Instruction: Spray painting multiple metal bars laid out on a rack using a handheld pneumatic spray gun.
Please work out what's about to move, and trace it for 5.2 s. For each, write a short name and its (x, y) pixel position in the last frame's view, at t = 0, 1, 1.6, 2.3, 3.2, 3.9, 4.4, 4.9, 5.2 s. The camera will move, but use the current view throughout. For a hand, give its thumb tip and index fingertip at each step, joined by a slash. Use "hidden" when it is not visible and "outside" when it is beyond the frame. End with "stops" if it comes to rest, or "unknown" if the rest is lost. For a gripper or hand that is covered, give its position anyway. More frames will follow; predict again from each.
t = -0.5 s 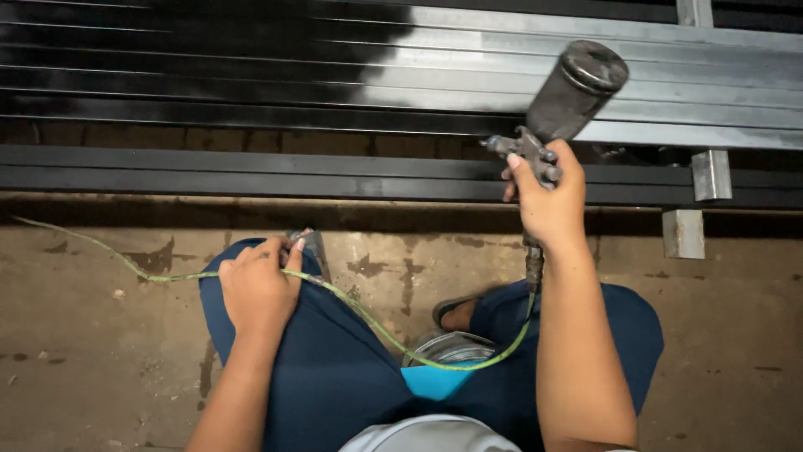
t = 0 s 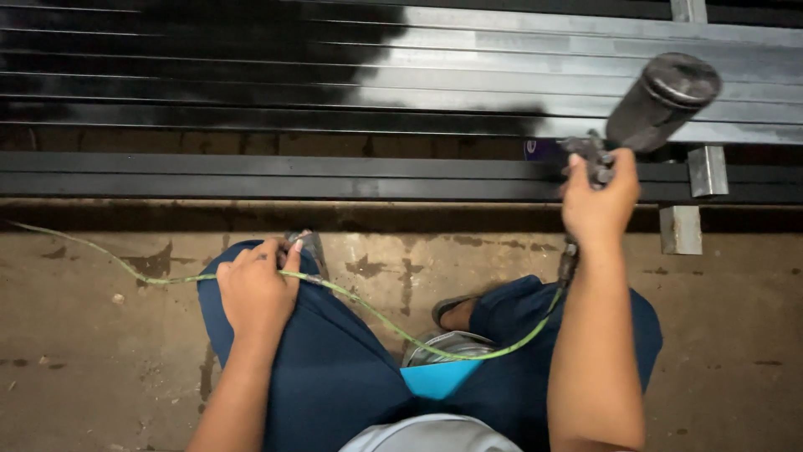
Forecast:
pneumatic spray gun with paint cup: (621, 144) (572, 111) (487, 101) (422, 91) (452, 98) (532, 107) (593, 117) (633, 117) (620, 108)
green air hose: (383, 319) (370, 311) (351, 307) (344, 307) (344, 310) (363, 315) (370, 313) stops
right hand: (575, 159)/(586, 164) (539, 136)/(547, 143) (457, 127)/(466, 134) (396, 120)/(407, 126) (421, 121)/(430, 130) (498, 130)/(506, 137) (556, 131)/(563, 137) (593, 126)/(606, 139) (580, 120)/(592, 132)

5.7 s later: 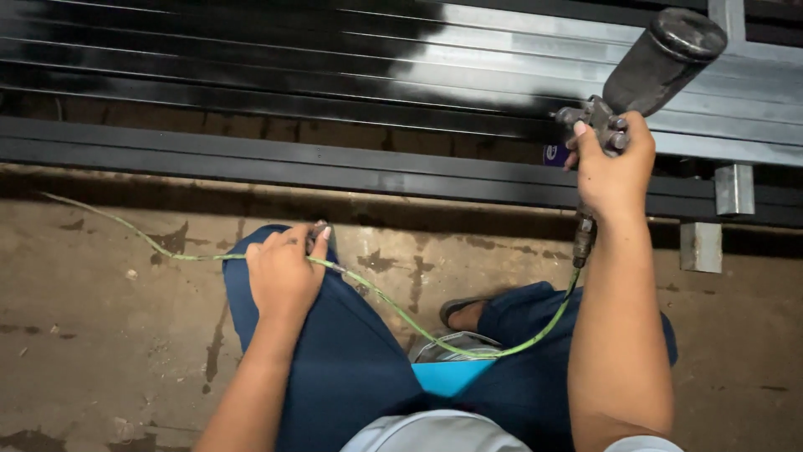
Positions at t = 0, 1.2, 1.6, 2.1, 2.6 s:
pneumatic spray gun with paint cup: (624, 107) (497, 76) (461, 72) (464, 72) (509, 83)
green air hose: (389, 301) (371, 297) (366, 294) (366, 296) (372, 299)
right hand: (583, 122)/(596, 137) (463, 102)/(482, 112) (431, 96)/(446, 103) (433, 95)/(450, 103) (476, 104)/(491, 113)

